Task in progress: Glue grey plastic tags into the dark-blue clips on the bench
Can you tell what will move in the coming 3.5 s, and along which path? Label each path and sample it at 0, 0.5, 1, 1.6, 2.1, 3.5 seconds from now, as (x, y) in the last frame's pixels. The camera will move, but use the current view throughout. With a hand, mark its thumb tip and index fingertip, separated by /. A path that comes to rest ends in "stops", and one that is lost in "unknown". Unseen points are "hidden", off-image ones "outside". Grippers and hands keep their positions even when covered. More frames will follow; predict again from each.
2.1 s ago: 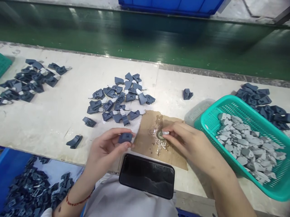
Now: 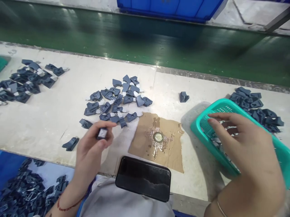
dark-blue clip: (102, 134) (70, 123) stops
dark-blue clip: (86, 124) (86, 124) (86, 124) (86, 129) (93, 134) (140, 138)
dark-blue clip: (71, 143) (71, 143) (69, 146) hidden hidden (77, 140)
grey plastic tag: (103, 133) (90, 125) (80, 118) stops
grey plastic tag: hidden hidden hidden (172, 132) (167, 133) (166, 130)
left hand: (109, 134)/(114, 128) (79, 117)/(62, 100) (82, 140)/(80, 139) (93, 134)/(93, 130) (94, 136)/(96, 129) (145, 143)/(146, 134)

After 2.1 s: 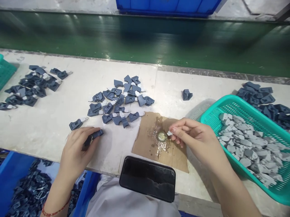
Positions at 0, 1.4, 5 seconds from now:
dark-blue clip: (96, 134) (143, 139) (94, 125)
left hand: (98, 137)/(100, 130) (148, 143)/(148, 134) (96, 127)/(91, 118)

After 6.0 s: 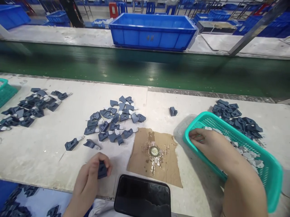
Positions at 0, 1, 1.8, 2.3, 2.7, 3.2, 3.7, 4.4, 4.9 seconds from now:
dark-blue clip: (102, 170) (137, 156) (137, 154) (139, 156) (140, 157) (140, 158) (139, 159) hidden hidden
grey plastic tag: hidden (157, 149) (153, 149) (146, 153) (145, 155) (145, 157) (145, 157) hidden hidden
heap of dark-blue tagged clips: (109, 123) (109, 123) (109, 123) (109, 123) (109, 123) (109, 123) (109, 123) (107, 124) (101, 124)
left hand: (97, 155)/(105, 170) (141, 159)/(143, 153) (139, 157)/(142, 151) (138, 157)/(146, 152) (139, 158)/(147, 153) (140, 158)/(147, 154) (141, 161)/(145, 158) (124, 145)/(126, 126) (117, 131)/(121, 124)
right hand: (193, 137)/(187, 138) (157, 148)/(157, 155) (155, 147)/(152, 149) (151, 154)/(146, 157) (150, 155)/(145, 159) (148, 156)/(142, 156) (146, 155)/(146, 162) (158, 143)/(150, 141) (159, 140)/(152, 137)

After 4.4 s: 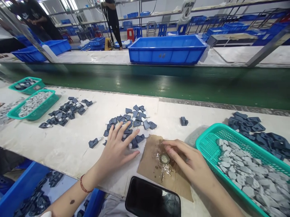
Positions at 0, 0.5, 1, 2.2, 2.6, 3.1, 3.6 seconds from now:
heap of dark-blue tagged clips: (123, 128) (118, 127) (84, 116) (72, 117) stops
small bunch of dark-blue tagged clips: (141, 117) (141, 117) (141, 117) (100, 104) (92, 105) stops
left hand: (136, 148)/(139, 131) (130, 135)/(134, 129) (93, 122)/(96, 117) (105, 105)/(103, 102) (137, 99)/(135, 97) (123, 92)/(120, 88) (166, 118)/(169, 113)

